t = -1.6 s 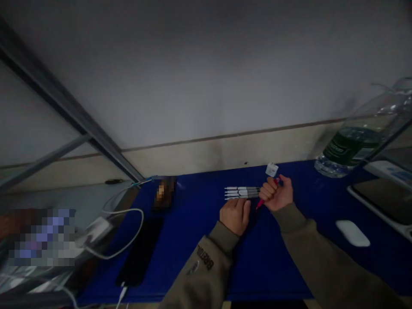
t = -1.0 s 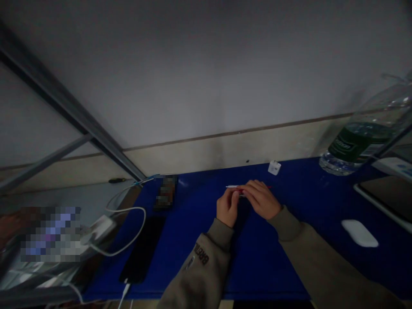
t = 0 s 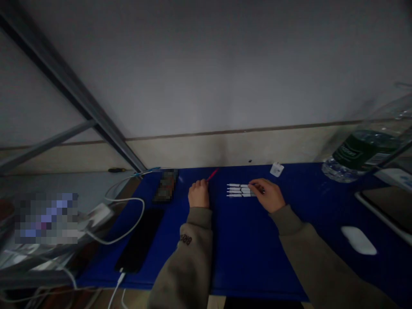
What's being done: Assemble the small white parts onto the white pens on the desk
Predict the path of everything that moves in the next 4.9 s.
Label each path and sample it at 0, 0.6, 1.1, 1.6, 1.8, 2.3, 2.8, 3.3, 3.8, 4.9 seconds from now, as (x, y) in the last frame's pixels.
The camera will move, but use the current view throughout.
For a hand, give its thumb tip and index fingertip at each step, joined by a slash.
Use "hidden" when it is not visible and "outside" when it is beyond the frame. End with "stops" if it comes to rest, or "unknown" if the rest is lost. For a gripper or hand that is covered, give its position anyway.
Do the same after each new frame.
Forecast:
white pen: (242, 196) (242, 196) (243, 196) (238, 193) (237, 193) (239, 192) (239, 192) (240, 192) (240, 192) (225, 189)
left hand: (209, 183)/(208, 183) (210, 184)/(206, 185) (244, 200)/(244, 196) (235, 193)/(230, 193) (234, 191)/(230, 194) (236, 194)/(234, 193) (240, 199)/(238, 193) (239, 197)/(239, 191) (239, 196)/(237, 194) (232, 187)/(224, 197)
right hand: (251, 187)/(250, 184) (246, 197)/(245, 197) (245, 198)/(245, 196) (246, 197)/(242, 194) (245, 196)/(240, 193) (246, 188)/(245, 195) (245, 191)/(241, 186) (244, 194)/(240, 186) (244, 195)/(240, 186) (270, 178)/(269, 173)

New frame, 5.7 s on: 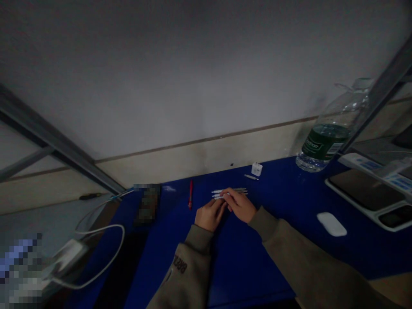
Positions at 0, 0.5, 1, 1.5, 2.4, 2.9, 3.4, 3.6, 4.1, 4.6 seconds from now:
right hand: (224, 197)/(220, 197) (234, 188)/(228, 184) (234, 188)/(229, 184) (234, 190)/(227, 187) (231, 192)/(225, 189) stops

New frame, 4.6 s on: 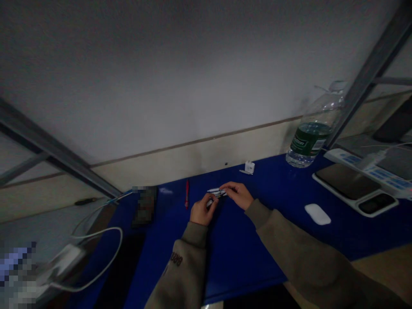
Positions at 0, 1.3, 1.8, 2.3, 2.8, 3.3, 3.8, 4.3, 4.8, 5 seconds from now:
white pen: (211, 201) (205, 194) (204, 192) (208, 193) (213, 195) (214, 195) (216, 197) (219, 199) stops
white pen barrel: (246, 173) (246, 173) (244, 174) (238, 176) (231, 177) (228, 183) (223, 191) hidden hidden hidden
left hand: (217, 201)/(216, 200) (205, 196)/(208, 198) (203, 196)/(207, 198) (209, 197)/(211, 196) (215, 200)/(215, 198) (215, 199)/(215, 198) (217, 201)/(216, 196) (219, 204)/(217, 200) stops
right hand: (226, 190)/(220, 190) (228, 187)/(221, 179) (244, 179)/(245, 174) (239, 177)/(240, 176) (235, 177)/(233, 175) (232, 179)/(229, 179) (223, 191)/(220, 189) (222, 193)/(227, 202) (221, 197)/(217, 189) (221, 197)/(216, 188)

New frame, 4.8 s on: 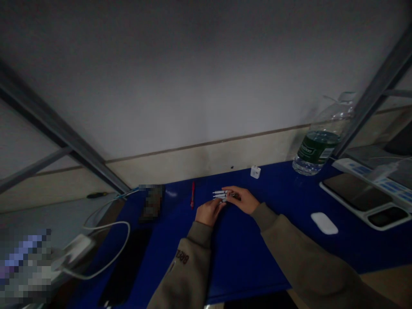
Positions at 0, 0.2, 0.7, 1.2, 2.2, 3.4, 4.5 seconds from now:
white pen: (223, 200) (225, 201) (225, 201) (226, 201) (228, 198) (205, 192) (195, 192)
left hand: (225, 205)/(223, 201) (226, 206)/(224, 202) (226, 207)/(225, 203) (229, 208)/(226, 205) (227, 206)/(226, 200) (205, 197)/(203, 194) (196, 199)/(193, 203)
right hand: (228, 198)/(223, 190) (227, 198)/(223, 189) (228, 200)/(223, 189) (227, 201)/(222, 193) (231, 191)/(228, 188) (235, 185)/(232, 190) (236, 186)/(232, 191)

